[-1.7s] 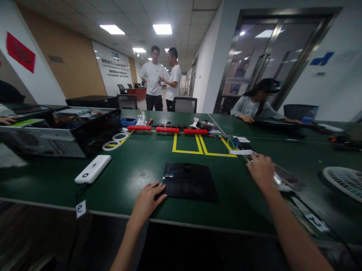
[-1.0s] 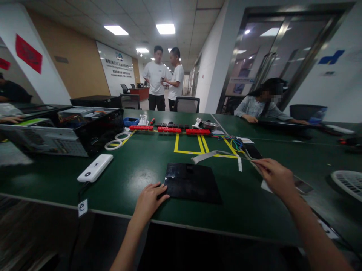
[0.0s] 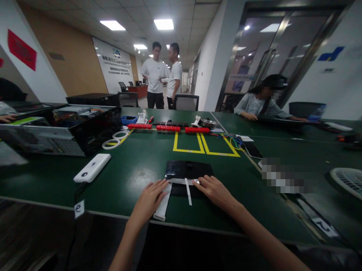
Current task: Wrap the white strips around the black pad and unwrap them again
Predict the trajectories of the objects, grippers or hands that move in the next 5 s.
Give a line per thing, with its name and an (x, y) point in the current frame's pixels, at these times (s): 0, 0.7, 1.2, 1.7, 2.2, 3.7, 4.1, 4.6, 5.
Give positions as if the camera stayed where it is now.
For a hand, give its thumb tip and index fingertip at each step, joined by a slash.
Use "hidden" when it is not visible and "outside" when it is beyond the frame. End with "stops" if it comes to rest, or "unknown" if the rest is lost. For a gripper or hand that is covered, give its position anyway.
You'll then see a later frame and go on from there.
black rectangular pad: (190, 178) (190, 178) (190, 178) (190, 178) (191, 180) (244, 176) (241, 175) (230, 174) (198, 181)
white ribbon cable strips: (180, 181) (181, 182) (180, 182) (182, 182) (186, 184) (263, 155) (281, 170) stops
left hand: (164, 191)/(170, 181) (167, 195)/(170, 184) (167, 195)/(171, 185) (165, 193)/(169, 181) (152, 187)/(157, 180) (154, 187)/(157, 182) (155, 187)/(158, 182) (156, 187)/(158, 182) (165, 194)/(164, 181)
right hand: (204, 185)/(193, 181) (199, 189)/(191, 184) (185, 209)/(180, 184) (182, 234)/(171, 204) (162, 199)/(157, 182) (267, 155)/(265, 151) (245, 170)/(241, 168) (220, 179)/(219, 168) (184, 192)/(186, 173)

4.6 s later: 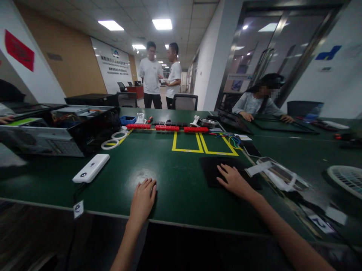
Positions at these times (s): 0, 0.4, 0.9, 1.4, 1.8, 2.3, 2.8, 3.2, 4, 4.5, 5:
black rectangular pad: (227, 172) (196, 180) (185, 182) (183, 179) stops
white ribbon cable strips: (275, 167) (275, 167) (275, 167) (275, 167) (277, 167) (257, 154) (175, 185) (175, 181) stops
left hand: (154, 186)/(156, 182) (164, 194)/(163, 181) (163, 196)/(165, 183) (161, 195)/(163, 183) (162, 194)/(163, 183) (162, 194)/(163, 183) (161, 192)/(165, 180) (159, 186)/(163, 176) (176, 202)/(175, 184) (175, 199)/(175, 183) (174, 198)/(175, 184)
right hand: (218, 178)/(217, 167) (182, 191)/(185, 172) (173, 190)/(173, 175) (253, 168)/(248, 159) (310, 191)/(302, 188) (287, 167)/(283, 159) (203, 185)/(192, 179) (198, 185)/(189, 178) (196, 186)/(185, 180) (182, 204)/(175, 184) (187, 215)/(177, 197)

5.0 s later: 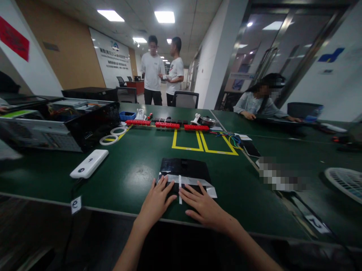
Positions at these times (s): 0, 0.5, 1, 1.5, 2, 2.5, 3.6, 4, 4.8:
black rectangular pad: (185, 177) (185, 177) (186, 179) (202, 176) (233, 170) (240, 172) (241, 170) (225, 167) (186, 176)
white ribbon cable strips: (178, 179) (178, 180) (175, 179) (193, 178) (227, 172) (234, 170) (268, 160) stops
left hand: (174, 196)/(175, 182) (155, 181)/(158, 173) (152, 183)/(156, 178) (152, 183)/(156, 177) (152, 184)/(156, 177) (153, 184)/(156, 177) (153, 184)/(157, 177) (154, 184)/(157, 177) (162, 194)/(168, 183)
right hand: (187, 214)/(177, 195) (203, 211)/(194, 203) (181, 191)/(178, 174) (204, 191)/(197, 170) (238, 183)/(231, 165) (255, 178)/(251, 176) (236, 173)/(235, 171) (220, 181)/(216, 166) (179, 197)/(174, 177)

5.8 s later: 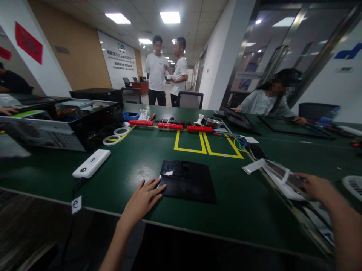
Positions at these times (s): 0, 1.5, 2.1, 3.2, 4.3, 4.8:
black rectangular pad: (187, 181) (187, 181) (187, 181) (187, 181) (206, 173) (223, 172)
white ribbon cable strips: (275, 169) (176, 183) (177, 183) (180, 184) (200, 176) (220, 167)
left hand: (159, 195)/(166, 185) (163, 193)/(169, 182) (185, 209)/(183, 187) (151, 183)/(154, 175) unknown
right hand: (306, 178)/(295, 174) (195, 189)/(186, 182) (194, 193)/(185, 183) (196, 188)/(190, 181) (214, 187)/(208, 175) unknown

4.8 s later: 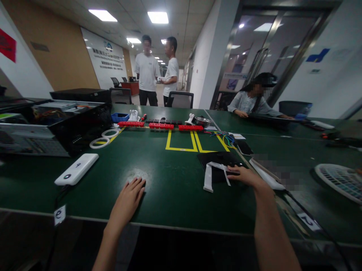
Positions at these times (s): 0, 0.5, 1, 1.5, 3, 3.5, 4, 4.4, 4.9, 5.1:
black rectangular pad: (212, 168) (230, 165) (230, 165) (230, 165) (177, 178) stops
white ribbon cable strips: (207, 164) (223, 156) (238, 148) (242, 151) (243, 153) (243, 153) (244, 152) (229, 135) (170, 181) (168, 184)
left hand: (144, 189)/(146, 181) (144, 189)/(146, 181) (143, 189)/(146, 181) (143, 189)/(146, 181) (151, 196)/(150, 181) (151, 194)/(150, 181) (150, 194)/(150, 181) (149, 194)/(149, 181) (141, 187)/(146, 180) (151, 192)/(156, 181)

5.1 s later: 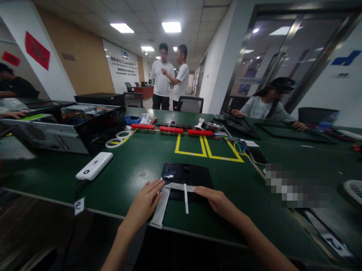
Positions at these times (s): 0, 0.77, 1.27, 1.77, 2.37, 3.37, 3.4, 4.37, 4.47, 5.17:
black rectangular pad: (187, 182) (187, 182) (187, 182) (187, 182) (187, 181) (243, 177) (243, 177) (244, 177) (244, 177) (217, 177)
white ribbon cable strips: (179, 187) (180, 187) (180, 186) (183, 186) (172, 187) (230, 178) (230, 178) (250, 162) (252, 160) (224, 158)
left hand: (161, 193)/(166, 183) (188, 213)/(186, 191) (187, 211)/(186, 194) (180, 196)/(182, 185) (150, 188)/(152, 179) stops
right hand: (209, 196)/(193, 190) (207, 199)/(190, 193) (206, 203)/(189, 197) (206, 203)/(190, 198) (171, 200)/(162, 186) (230, 180)/(224, 176) (230, 179)/(224, 176) unknown

